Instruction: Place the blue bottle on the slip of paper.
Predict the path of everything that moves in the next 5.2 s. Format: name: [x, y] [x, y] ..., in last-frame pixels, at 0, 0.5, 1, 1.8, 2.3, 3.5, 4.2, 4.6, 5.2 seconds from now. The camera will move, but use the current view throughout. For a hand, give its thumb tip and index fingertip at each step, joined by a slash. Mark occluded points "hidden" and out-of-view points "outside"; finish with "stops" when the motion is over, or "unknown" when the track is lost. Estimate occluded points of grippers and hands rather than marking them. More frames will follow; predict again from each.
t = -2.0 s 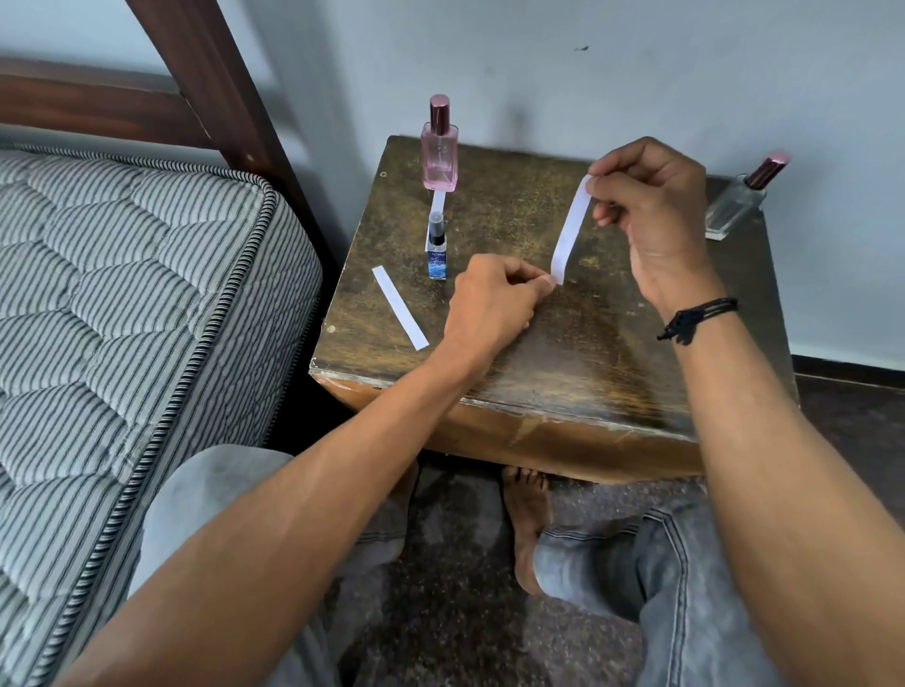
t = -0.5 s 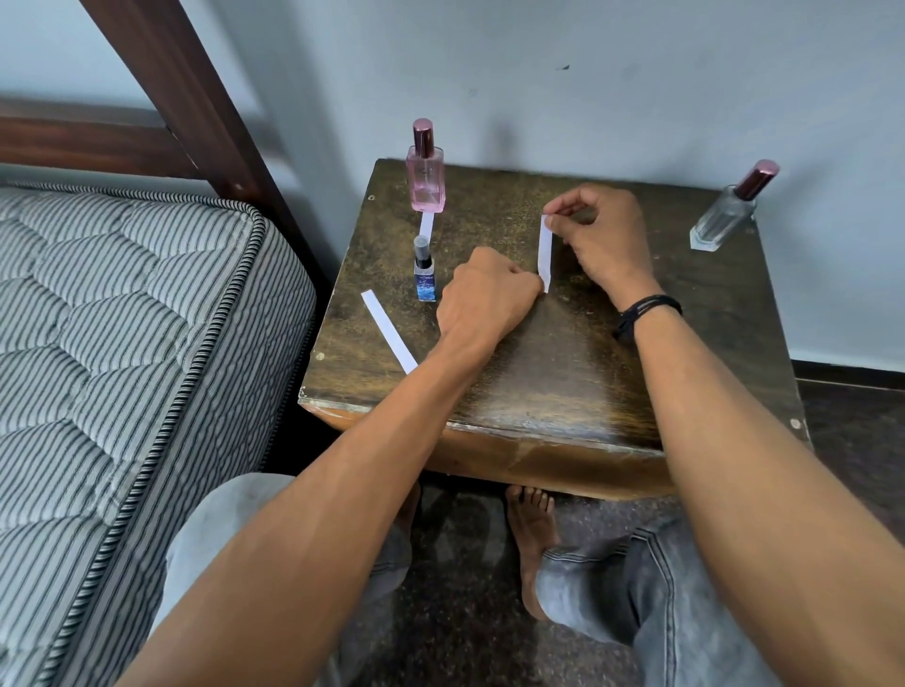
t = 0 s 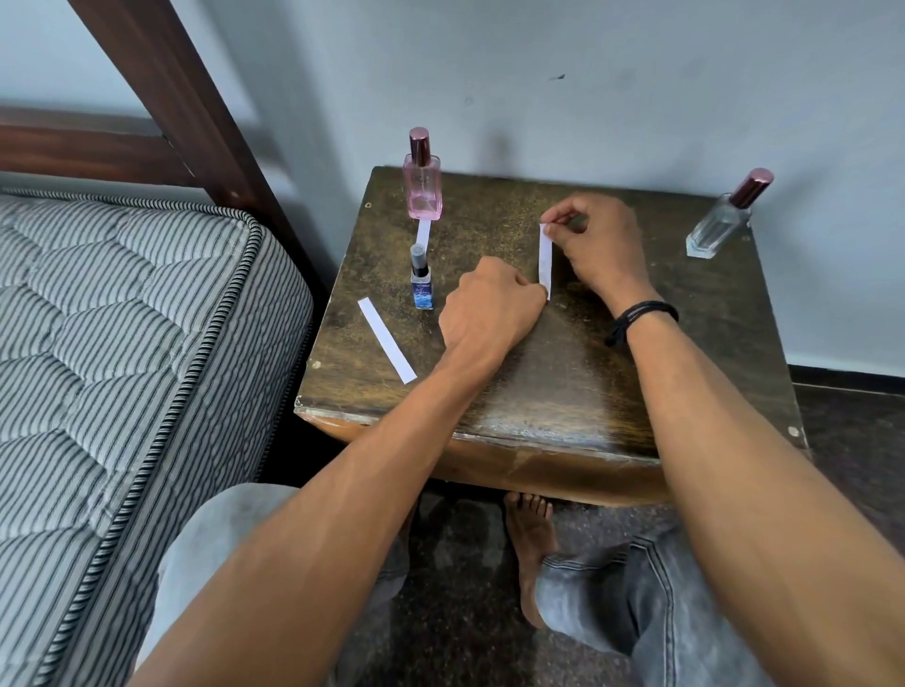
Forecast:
small blue spray bottle: [421, 282] [421, 282] [421, 282] [421, 282] hidden [422, 282] [470, 206] [523, 192] [561, 203]
left hand: [536, 289]/[533, 287] [543, 285]/[534, 281] [547, 291]/[541, 297] [536, 289]/[534, 303] [585, 135]/[563, 186] [408, 306]/[408, 295] [456, 242]/[463, 218] [498, 229]/[503, 205] [521, 256]/[542, 211]
right hand: [548, 225]/[543, 220] [558, 225]/[552, 217] [554, 226]/[550, 225] [554, 224]/[548, 224] [569, 196]/[562, 196] [427, 303]/[439, 288] [471, 236]/[481, 227] [525, 212]/[525, 196] [561, 223]/[559, 208]

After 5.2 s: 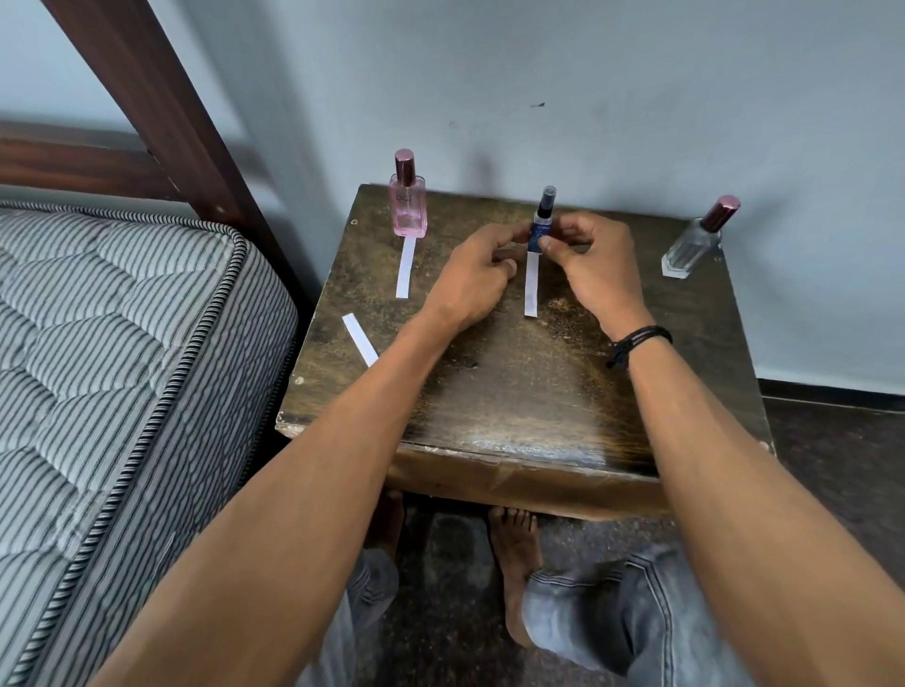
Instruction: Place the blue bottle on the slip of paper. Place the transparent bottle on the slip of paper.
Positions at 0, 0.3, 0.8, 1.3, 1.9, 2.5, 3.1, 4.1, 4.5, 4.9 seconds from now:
white paper strip: [362, 341] [362, 341] [362, 341] [362, 341] [362, 341] [355, 373] [375, 374] [472, 389] stops
left hand: [504, 275]/[523, 231] [507, 274]/[527, 232] [511, 275]/[524, 235] [506, 265]/[512, 227] [330, 268]/[353, 254] [354, 323]/[348, 294] [371, 328]/[363, 329] [434, 353]/[435, 342] [432, 342]/[435, 337] [425, 329]/[426, 328]
right hand: [542, 243]/[540, 228] [543, 241]/[542, 228] [539, 251]/[543, 229] [559, 261]/[560, 226] [577, 284]/[562, 268] [381, 399]/[384, 371] [402, 394]/[404, 387] [740, 290]/[758, 261] [684, 276]/[748, 237] [660, 250]/[706, 226]

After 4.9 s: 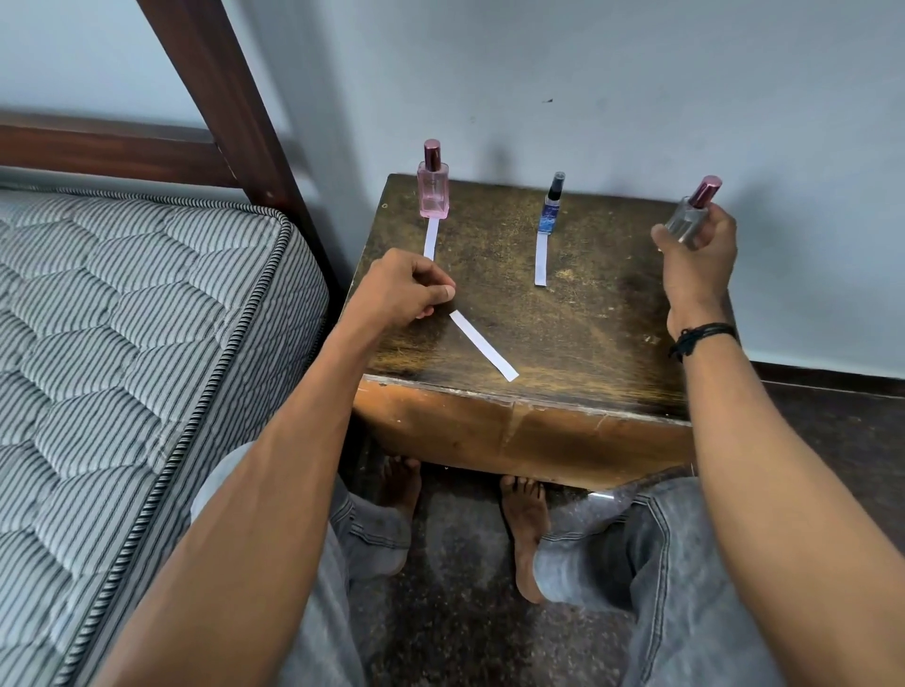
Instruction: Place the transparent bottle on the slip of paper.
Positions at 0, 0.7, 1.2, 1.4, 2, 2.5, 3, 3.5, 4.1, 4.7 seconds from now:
transparent glass perfume bottle: [684, 222] [676, 222] [542, 251] [495, 277] [507, 280] [525, 270] stops
metallic pink bottle cap: [704, 191] [701, 182] [549, 198] [478, 236] [410, 231] [414, 291] hidden hidden hidden [418, 296]
left hand: [448, 293]/[448, 293] [451, 262]/[451, 266] [461, 236]/[462, 224] [479, 240]/[477, 215] [424, 245]/[419, 230] [424, 312]/[428, 283] [469, 325]/[466, 301] [480, 328]/[453, 305] [475, 328]/[470, 311] [458, 344]/[447, 330]
right hand: [653, 226]/[695, 205] [673, 207]/[687, 195] [531, 229]/[534, 218] [474, 260]/[473, 256] [481, 285]/[487, 280] [502, 265]/[503, 252] [499, 266]/[501, 250] [501, 265]/[502, 251] [502, 261]/[504, 245] [504, 260]/[508, 246]

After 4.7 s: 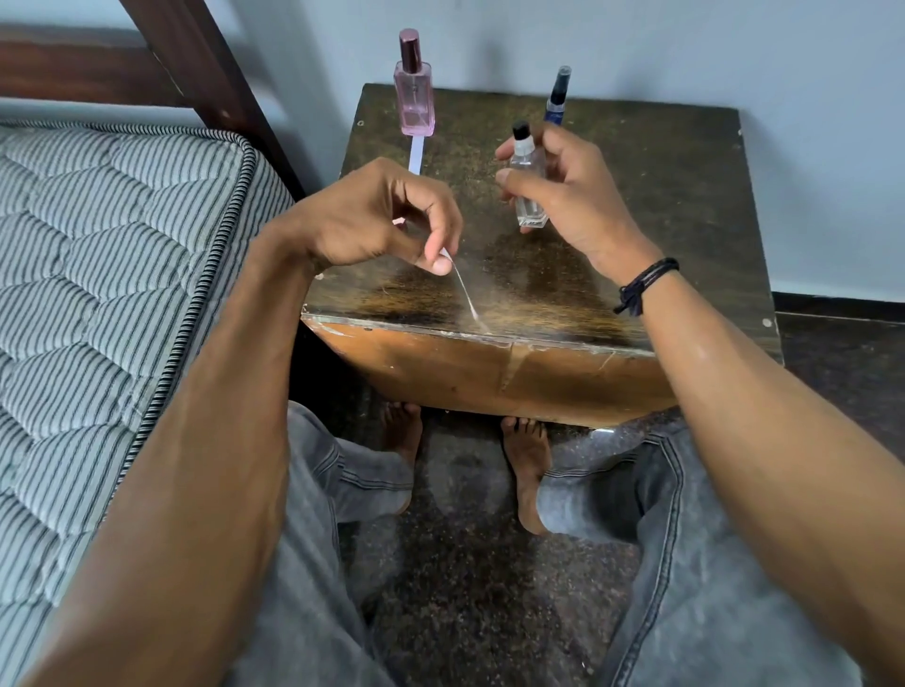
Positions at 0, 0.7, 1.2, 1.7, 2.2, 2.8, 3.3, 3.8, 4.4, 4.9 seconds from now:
white paper strip: [462, 286] [457, 287] [502, 282] [495, 244] [501, 294] [493, 298] [481, 275] [459, 258] [449, 255] [451, 251]
transparent glass perfume bottle: [529, 184] [527, 182] [529, 182] [534, 177] [537, 176] [538, 176] [536, 173] [533, 172] [507, 239] [501, 246]
left hand: [448, 279]/[434, 263] [445, 248]/[441, 230] [456, 266]/[448, 258] [469, 246]/[463, 244] [464, 260]/[472, 261] [455, 261]/[474, 260] [453, 246]/[458, 229] [432, 224]/[440, 213] [420, 219]/[424, 208] [420, 211]/[423, 200]
right hand: [499, 179]/[503, 162] [492, 181]/[498, 165] [495, 177]/[501, 161] [503, 175]/[510, 154] [507, 174]/[512, 156] [509, 175]/[513, 155] [503, 166]/[517, 122] [499, 151]/[524, 79] [483, 214]/[483, 169] [475, 230]/[484, 175]

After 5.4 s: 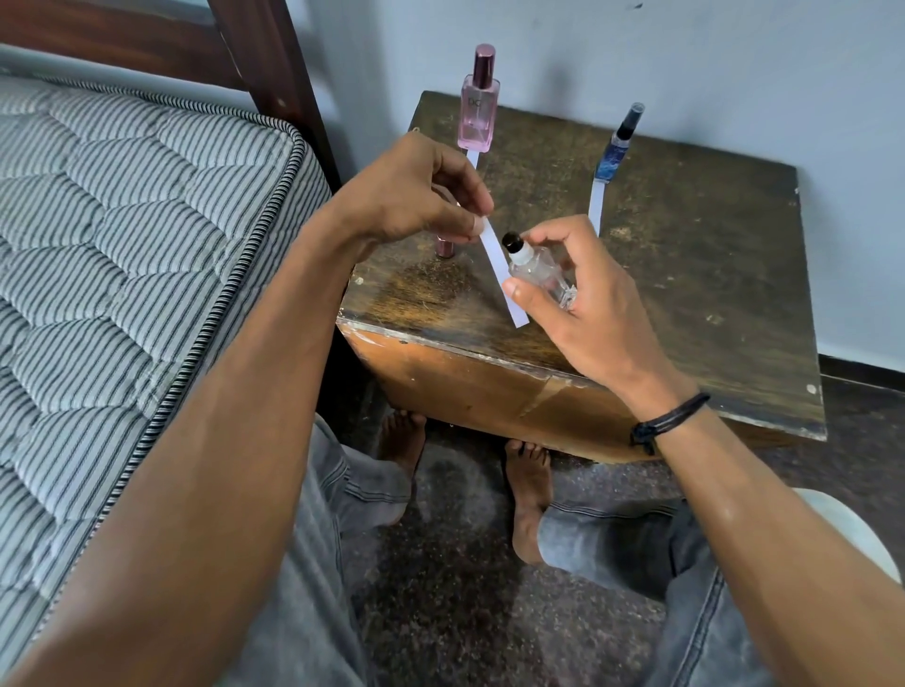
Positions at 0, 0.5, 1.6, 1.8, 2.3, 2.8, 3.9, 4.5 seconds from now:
white paper strip: [501, 269] [505, 260] [500, 279] [498, 279] [499, 280] [499, 281] [511, 285] [510, 289]
transparent glass perfume bottle: [540, 273] [574, 269] [554, 299] [562, 294] [584, 282] [599, 274] [543, 283] [541, 283]
left hand: [473, 234]/[476, 216] [471, 224]/[471, 209] [474, 238]/[474, 224] [474, 238]/[475, 226] [474, 240]/[476, 226] [476, 238]/[477, 226] [487, 246]/[488, 234] [492, 246]/[495, 234]
right hand: [513, 279]/[532, 240] [557, 245]/[577, 193] [546, 250]/[527, 229] [552, 233]/[535, 230] [566, 267]/[563, 232] [594, 236]/[582, 219] [521, 285]/[511, 255] [519, 287]/[513, 261]

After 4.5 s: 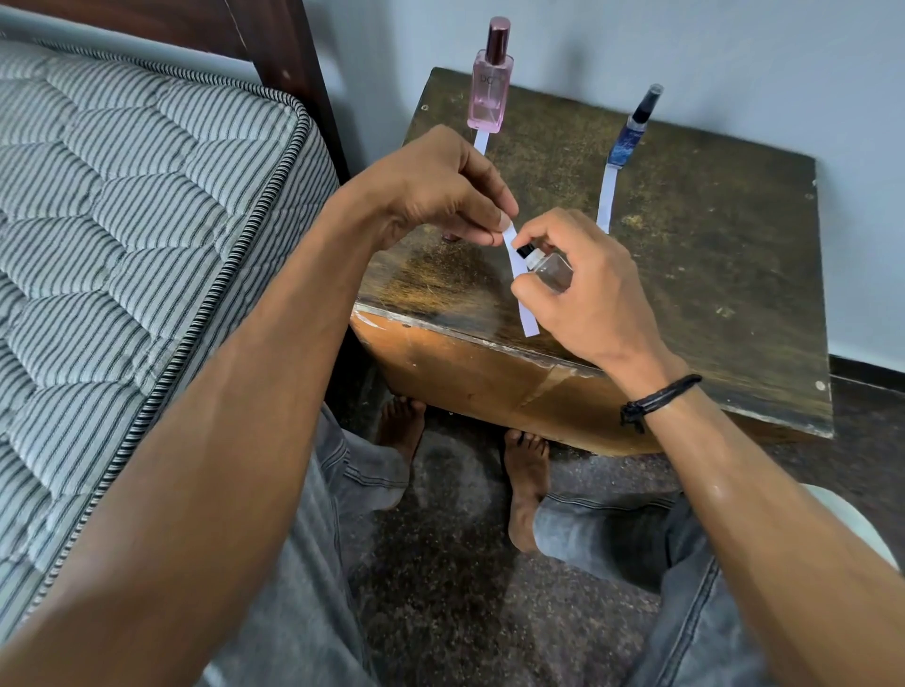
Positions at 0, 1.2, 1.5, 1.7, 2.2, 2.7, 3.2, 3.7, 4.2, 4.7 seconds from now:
white paper strip: [518, 275] [512, 262] [510, 267] [508, 267] [507, 261] [510, 261] [508, 255] [511, 251] stops
transparent glass perfume bottle: [550, 269] [558, 267] [550, 268] [545, 274] [542, 280] [559, 264] [546, 276] [553, 283] [562, 272] [598, 249]
left hand: [500, 230]/[504, 217] [492, 218]/[491, 205] [486, 224]/[488, 210] [484, 227]/[487, 212] [484, 226]/[486, 212] [481, 220]/[484, 207] [484, 213]/[488, 199] [484, 209]/[486, 194] [482, 210]/[487, 198] [487, 201]/[492, 188]
right hand: [527, 272]/[522, 245] [532, 275]/[539, 243] [531, 275]/[523, 233] [523, 281]/[515, 248] [519, 284]/[514, 261] [537, 269]/[529, 238] [524, 283]/[517, 251] [529, 294]/[523, 264] [536, 283]/[537, 248] [573, 228]/[601, 196]

